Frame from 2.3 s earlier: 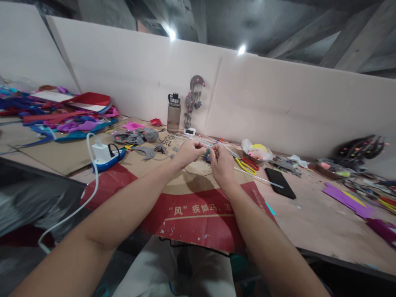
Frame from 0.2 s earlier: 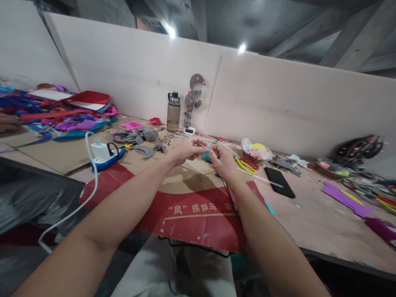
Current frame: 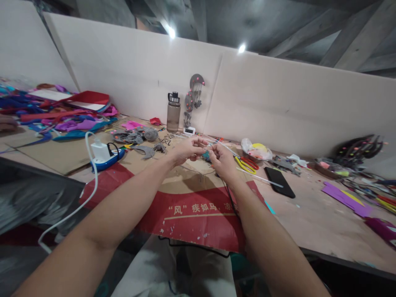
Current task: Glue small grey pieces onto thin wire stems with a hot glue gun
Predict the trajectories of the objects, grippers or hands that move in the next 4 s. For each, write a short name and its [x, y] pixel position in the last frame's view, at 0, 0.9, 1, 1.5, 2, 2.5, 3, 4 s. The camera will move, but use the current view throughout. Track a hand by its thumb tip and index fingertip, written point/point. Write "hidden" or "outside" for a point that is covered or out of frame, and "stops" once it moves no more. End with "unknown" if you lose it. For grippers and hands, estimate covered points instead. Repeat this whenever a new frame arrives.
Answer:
left hand: [209, 153]/[208, 145] [195, 132]/[194, 143] [192, 137]/[193, 145] [184, 158]/[189, 159] [186, 166]/[188, 169] [190, 137]/[187, 145] [206, 136]/[208, 144] [205, 142]/[203, 145]
right hand: [209, 152]/[210, 155] [215, 150]/[215, 153] [217, 149]/[216, 152] [218, 149]/[218, 152] [215, 151]/[216, 153] [215, 150]/[216, 153] [216, 149]/[216, 153] [214, 152]/[213, 153]

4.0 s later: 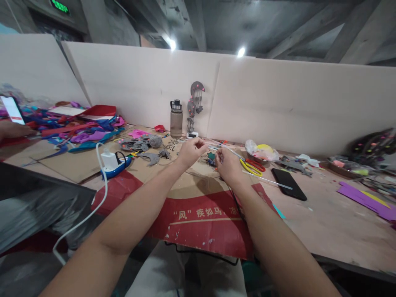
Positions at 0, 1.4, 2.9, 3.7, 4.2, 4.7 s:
small teal piece on thin wire: [211, 157] [211, 159] [210, 160] [210, 160] [211, 160] [172, 125]
left hand: [207, 146]/[205, 149] [209, 160]/[213, 156] [209, 159]/[211, 157] [209, 158]/[210, 158] [210, 158]/[211, 160] [169, 124]/[168, 125]
right hand: [217, 156]/[216, 157] [214, 158]/[213, 158] [212, 157]/[210, 159] [213, 157]/[212, 158] [213, 156]/[212, 157] [199, 163]/[196, 166]

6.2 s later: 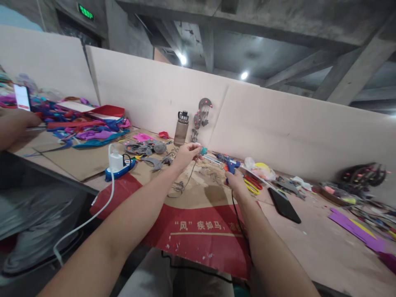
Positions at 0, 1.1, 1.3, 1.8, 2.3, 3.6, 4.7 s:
blue hot glue gun: [230, 165] [219, 159] stops
right hand: [224, 173]/[223, 171] [217, 169]/[218, 160] stops

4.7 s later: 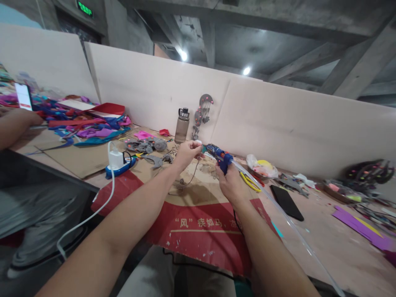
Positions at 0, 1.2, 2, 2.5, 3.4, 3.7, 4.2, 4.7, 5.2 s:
small teal piece on thin wire: [204, 148] [205, 150] [215, 159] [217, 162] stops
blue hot glue gun: [220, 155] [232, 162] [218, 173] stops
left hand: [206, 146]/[201, 147] [205, 149]/[202, 149] [212, 159]/[216, 157] [216, 161]/[218, 163] [215, 162]/[215, 165] unknown
right hand: [217, 165]/[219, 155] [226, 166]/[227, 168] [218, 161]/[219, 162] [222, 159]/[220, 163] [220, 162]/[219, 163] stops

